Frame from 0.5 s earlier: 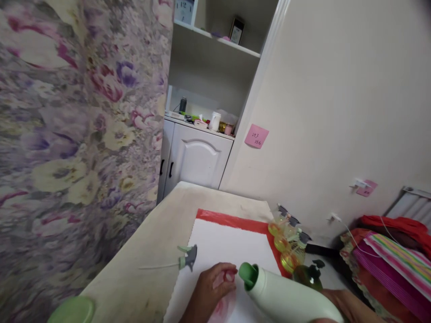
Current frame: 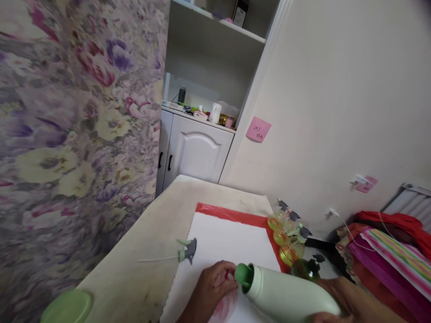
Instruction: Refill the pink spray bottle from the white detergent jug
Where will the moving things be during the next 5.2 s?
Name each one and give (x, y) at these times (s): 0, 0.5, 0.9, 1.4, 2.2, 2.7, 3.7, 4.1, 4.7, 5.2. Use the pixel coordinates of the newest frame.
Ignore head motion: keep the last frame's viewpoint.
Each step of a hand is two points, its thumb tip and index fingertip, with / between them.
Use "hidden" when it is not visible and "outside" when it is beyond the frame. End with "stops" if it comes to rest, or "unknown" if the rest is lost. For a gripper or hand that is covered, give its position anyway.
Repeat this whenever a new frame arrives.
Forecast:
white detergent jug: hidden hidden (290, 296) (292, 295) (295, 296) (296, 295) (297, 293) stops

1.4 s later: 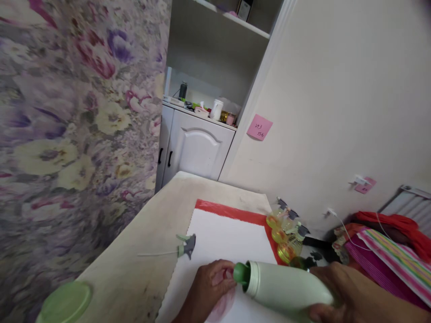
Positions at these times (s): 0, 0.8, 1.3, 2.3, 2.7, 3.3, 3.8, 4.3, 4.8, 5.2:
white detergent jug: (290, 291) (293, 292) (293, 291) (294, 289) (295, 289) stops
right hand: (314, 308)/(309, 296) (315, 310)/(311, 296) (316, 309)/(311, 296) (318, 312)/(314, 301) (317, 309)/(312, 294) (316, 309)/(311, 295) (318, 311)/(313, 300) (318, 311)/(316, 301) stops

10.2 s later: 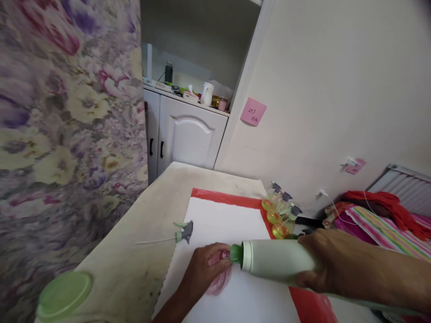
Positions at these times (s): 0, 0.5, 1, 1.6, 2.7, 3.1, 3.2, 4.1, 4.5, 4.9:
pink spray bottle: (218, 275) (218, 274) (218, 274) (218, 274) (217, 275) (217, 274) (217, 273) (217, 263) (217, 268) (219, 271)
white detergent jug: (288, 261) (289, 261) (289, 261) (289, 262) (289, 275) (287, 245) (269, 229) (227, 205) (228, 201) (228, 201)
left hand: (231, 261)/(234, 255) (232, 261)/(234, 256) (231, 262)/(234, 255) (231, 262)/(234, 255) (231, 260)/(232, 253) (226, 254)/(231, 249) (227, 260)/(231, 250) (226, 269)/(228, 251) (220, 285)/(224, 246) (225, 287)/(226, 250)
right hand: (304, 280)/(303, 271) (303, 279)/(303, 270) (304, 279)/(304, 269) (302, 278)/(302, 267) (304, 289)/(309, 287) (300, 230)/(312, 249) (289, 217)/(296, 237) (243, 207)/(241, 209) (226, 290)/(232, 250) (212, 297)/(223, 250)

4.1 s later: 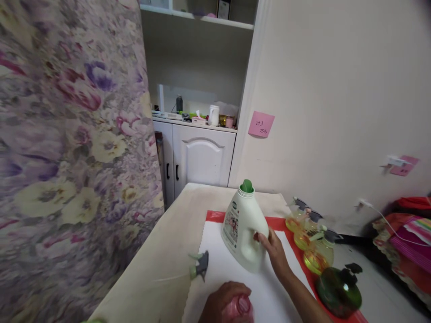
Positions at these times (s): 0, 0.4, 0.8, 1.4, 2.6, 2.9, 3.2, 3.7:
pink spray bottle: (238, 312) (239, 319) outside outside outside outside outside outside
grey and green trigger spray head: (200, 266) (200, 266) (200, 266) (204, 266) (296, 265) (299, 277) (297, 303) (289, 307)
left hand: outside/(250, 295) outside/(245, 286) outside/(247, 293) (201, 277)/(205, 263) (298, 286)/(277, 254) (302, 296)/(285, 269) (300, 322)/(285, 297) outside/(282, 305)
right hand: (262, 233)/(262, 235) outside/(256, 289) outside/(245, 290) outside/(270, 303) outside/(274, 302) outside/(273, 303) outside/(275, 303) outside/(274, 303)

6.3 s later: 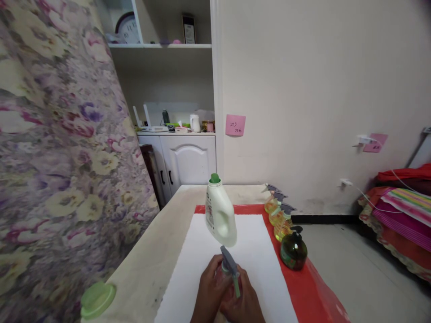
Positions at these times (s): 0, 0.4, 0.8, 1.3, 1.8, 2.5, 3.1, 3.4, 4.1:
grey and green trigger spray head: (230, 264) (227, 263) (224, 262) (224, 260) (224, 260) (224, 259) (223, 255) stops
left hand: (232, 272)/(231, 262) (230, 274)/(227, 254) (229, 271)/(227, 257) (227, 271)/(229, 263) (227, 272)/(228, 264) (230, 271)/(226, 264) (234, 266)/(230, 269) (234, 268)/(231, 263) (230, 288)/(226, 261)

